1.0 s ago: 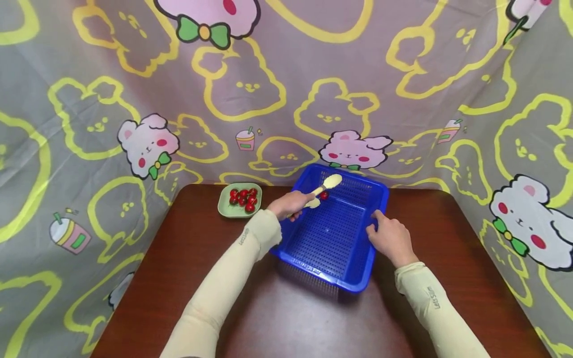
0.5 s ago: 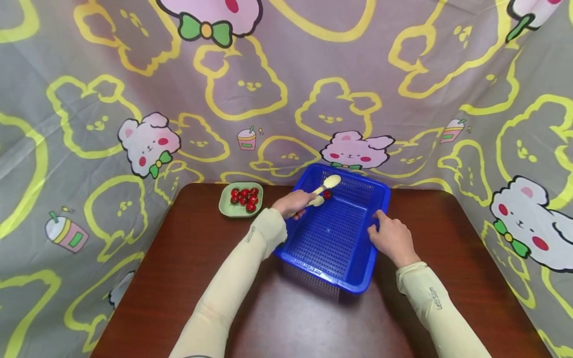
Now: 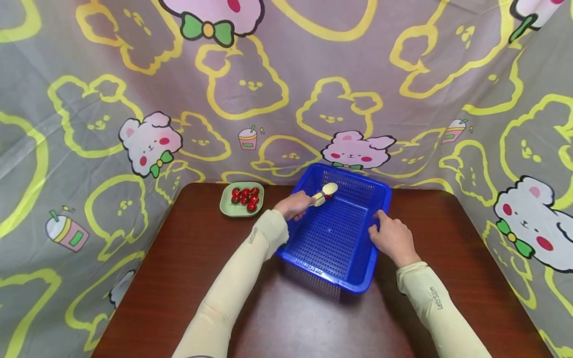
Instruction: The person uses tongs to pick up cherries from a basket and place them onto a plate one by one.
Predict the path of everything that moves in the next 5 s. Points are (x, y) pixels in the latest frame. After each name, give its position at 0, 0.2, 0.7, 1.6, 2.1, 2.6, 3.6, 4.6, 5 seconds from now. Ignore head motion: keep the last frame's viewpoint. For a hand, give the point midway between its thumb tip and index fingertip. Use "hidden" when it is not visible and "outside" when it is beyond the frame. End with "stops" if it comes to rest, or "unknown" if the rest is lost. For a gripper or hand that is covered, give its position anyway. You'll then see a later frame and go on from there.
metal tongs with cream tips: (316, 198) (316, 198) (315, 201) (314, 198) (312, 194) (302, 195) (285, 192) (240, 198) (223, 207)
red cherry: (329, 196) hidden hidden hidden hidden hidden (313, 180) (269, 179) hidden
left hand: (313, 205) (313, 204) (310, 200) (311, 200) (309, 201) (299, 201) (280, 201) (237, 206) (220, 214)

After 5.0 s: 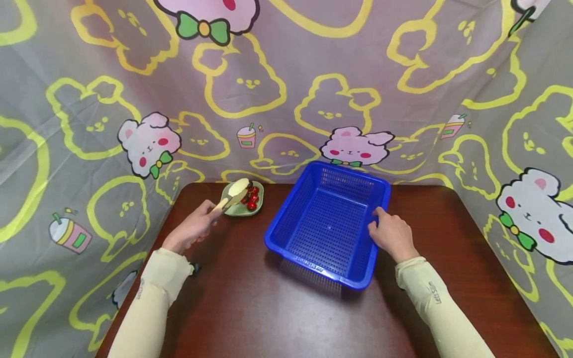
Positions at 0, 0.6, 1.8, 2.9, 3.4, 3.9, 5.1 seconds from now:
metal tongs with cream tips: (222, 205) (216, 213) (222, 211) (219, 215) (223, 235) (229, 246) hidden
left hand: (219, 212) (210, 222) (214, 222) (210, 225) (213, 241) (219, 252) unknown

